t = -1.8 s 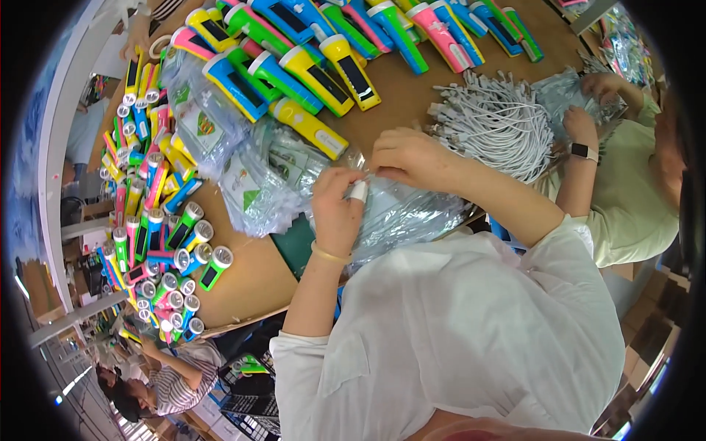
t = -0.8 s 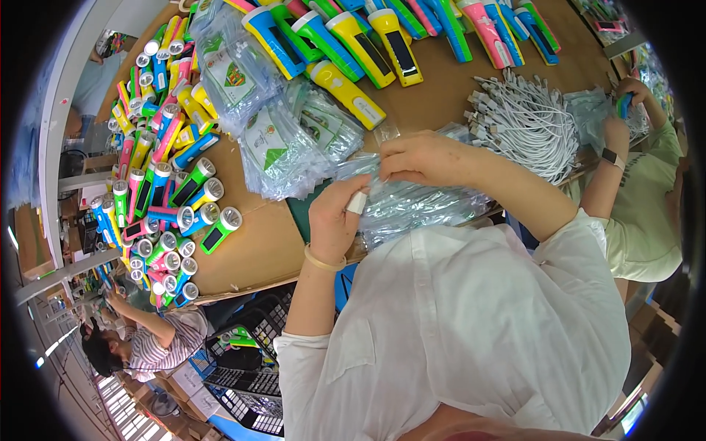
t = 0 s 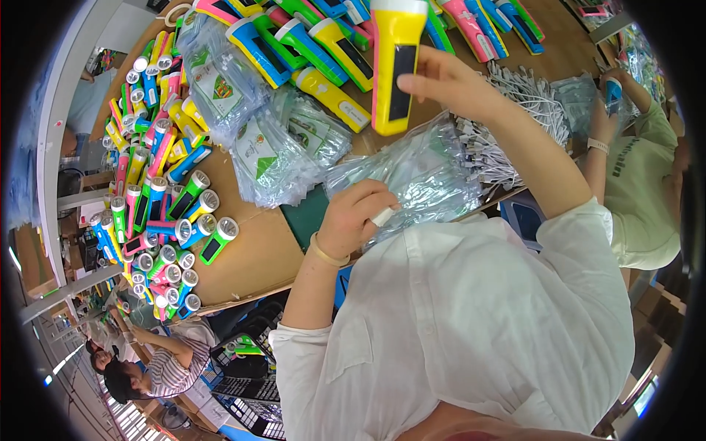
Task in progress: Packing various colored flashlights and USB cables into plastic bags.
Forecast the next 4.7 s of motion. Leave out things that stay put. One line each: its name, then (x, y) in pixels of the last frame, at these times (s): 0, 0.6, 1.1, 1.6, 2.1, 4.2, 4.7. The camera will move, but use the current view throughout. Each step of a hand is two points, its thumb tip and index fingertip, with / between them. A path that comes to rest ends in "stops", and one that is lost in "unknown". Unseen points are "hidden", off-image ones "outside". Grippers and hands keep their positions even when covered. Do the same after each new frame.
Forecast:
yellow and pink flashlight: (395, 66) (401, 196) (420, 181) (418, 180) (420, 185) hidden hidden
clear plastic bag: (399, 171) (407, 170) (414, 173) (410, 174) (408, 177) hidden hidden
white USB cable: hidden hidden hidden (524, 61) (452, 112) hidden hidden
left hand: (386, 210)/(393, 202) (383, 203)/(381, 198) (374, 199)/(369, 194) (377, 197)/(370, 191) (382, 208)/(373, 204) (382, 166)/(377, 159) (389, 163)/(388, 154)
right hand: (394, 86)/(380, 66) (431, 191)/(420, 177) (533, 83)/(535, 80) (552, 52)/(558, 77) (467, 87)/(477, 103) unknown

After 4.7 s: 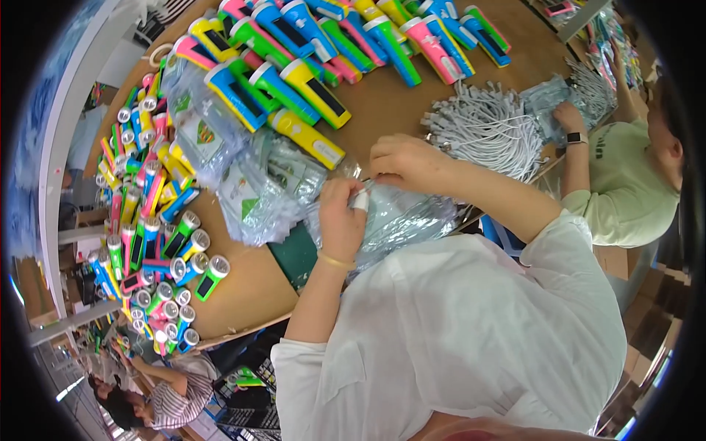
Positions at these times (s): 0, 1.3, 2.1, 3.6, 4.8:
yellow and green flashlight: (316, 93) (316, 93) (316, 93) (394, 216) (386, 221)
clear plastic bag: (397, 212) (380, 228) (378, 214) (388, 209) (377, 216)
left hand: (361, 199)/(358, 191) (338, 229)/(325, 215) (347, 247)/(348, 241) (354, 231)/(348, 228) (341, 235)/(330, 228)
right hand: (382, 187)/(378, 180) (366, 216)/(344, 221) (399, 182)/(391, 176) (467, 117)/(472, 110) (406, 202)/(423, 200)

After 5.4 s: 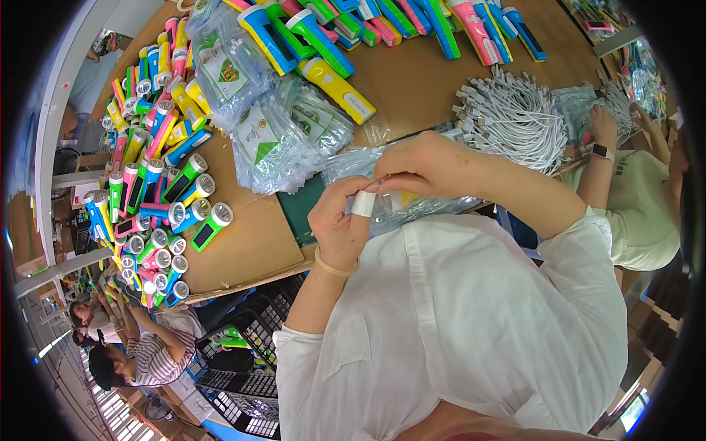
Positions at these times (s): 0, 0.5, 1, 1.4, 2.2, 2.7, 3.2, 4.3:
yellow and green flashlight: (406, 198) (473, 79) hidden hidden hidden hidden hidden hidden
yellow and blue flashlight: (338, 89) (338, 89) (338, 89) (338, 89) (338, 89) (338, 89) (346, 86) (421, 183)
clear plastic bag: (403, 196) (466, 68) hidden hidden hidden hidden hidden hidden
clear plastic bag: hidden (417, 180) (417, 180) (408, 190) (402, 196) (403, 173) stops
left hand: (368, 190)/(368, 183) (353, 165)/(354, 157) (407, 160)/(406, 152) (385, 174)/(385, 167) (351, 194)/(344, 185) (379, 214)/(385, 210) (383, 215)/(387, 209) (381, 196)/(375, 187)
right hand: (386, 193)/(384, 179) (520, 62)/(516, 66) outside (417, 156)/(414, 149) (380, 185)/(369, 182) (383, 124)/(385, 109) (371, 105)/(366, 74) (450, 156)/(440, 145)

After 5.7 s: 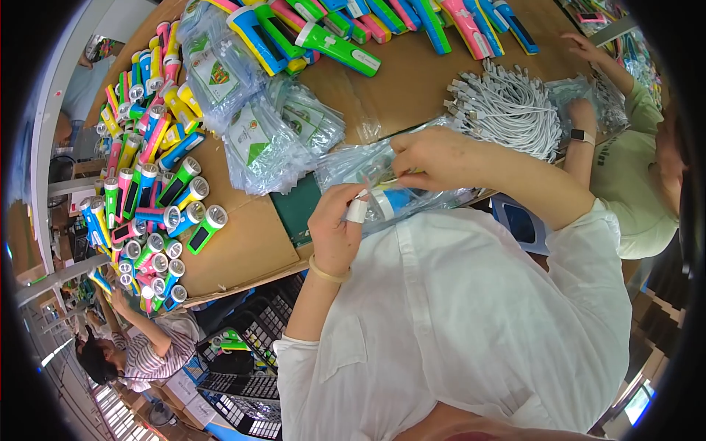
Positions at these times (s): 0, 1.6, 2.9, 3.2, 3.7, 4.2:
green and blue flashlight: (431, 24) (431, 24) (431, 24) (431, 24) (427, 25) (383, 146)
clear plastic bag: hidden (411, 176) (397, 187) (398, 172) (396, 166) (401, 183)
left hand: (364, 199)/(362, 187) (376, 161)/(381, 152) (348, 190)/(343, 182) (361, 197)/(363, 189) (387, 210)/(390, 203) (380, 204)/(383, 196)
right hand: (404, 184)/(407, 174) outside (382, 178)/(371, 175) (408, 103)/(402, 84) (419, 27)/(421, 31) (392, 183)/(382, 151)

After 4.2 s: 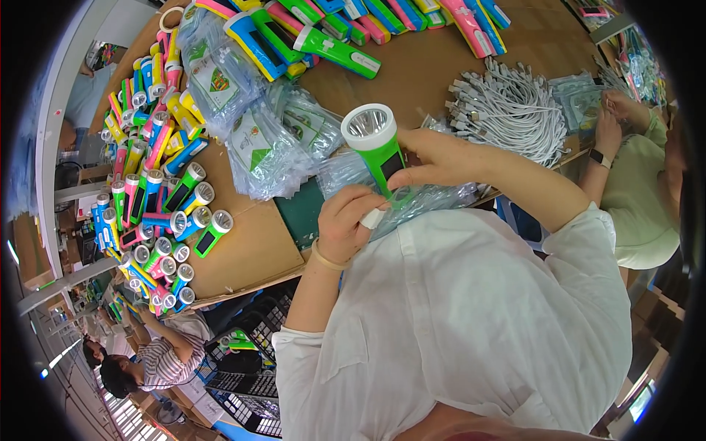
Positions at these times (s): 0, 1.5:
green and blue flashlight: (381, 154) (425, 182)
left hand: (382, 209)/(384, 202) (380, 205)/(369, 198)
right hand: (392, 189)/(382, 156) (574, 78)/(566, 81)

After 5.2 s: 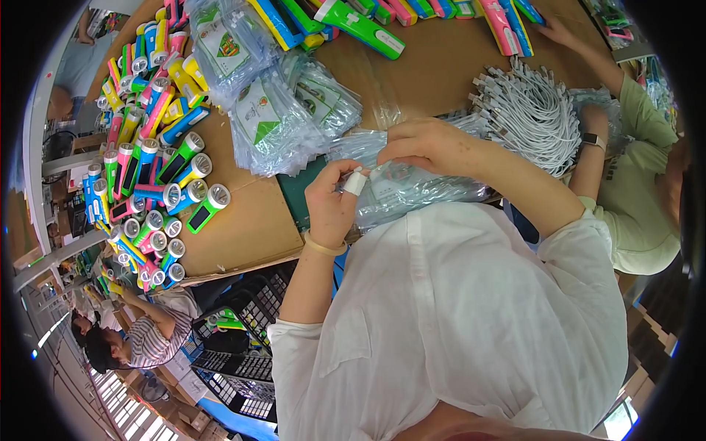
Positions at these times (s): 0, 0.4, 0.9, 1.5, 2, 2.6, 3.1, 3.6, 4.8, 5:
blue and green flashlight: (360, 28) (360, 28) (367, 28) (440, 178) (457, 167) (454, 172) (449, 177) (440, 194) hidden hidden
clear plastic bag: (410, 179) (410, 167) (409, 158) (409, 157) (424, 160) (426, 162) (424, 162) (417, 179) hidden hidden
white USB cable: hidden hidden hidden hidden hidden (522, 88) (461, 145) hidden hidden hidden
left hand: (362, 175)/(357, 167) (366, 183)/(368, 174) (406, 199)/(413, 194) (397, 195)/(394, 189) (398, 178)/(396, 172) (400, 184)/(396, 175) (392, 185)/(383, 178) (387, 186)/(387, 176) (423, 151)/(416, 140) (416, 153)/(411, 143)
right hand: (402, 163)/(385, 161) (424, 126)/(420, 115) (374, 54)/(377, 23) (473, 178)/(449, 158) (534, 108)/(534, 101) (558, 86)/(559, 110) (494, 142)/(512, 151) (414, 180)/(412, 170) unknown

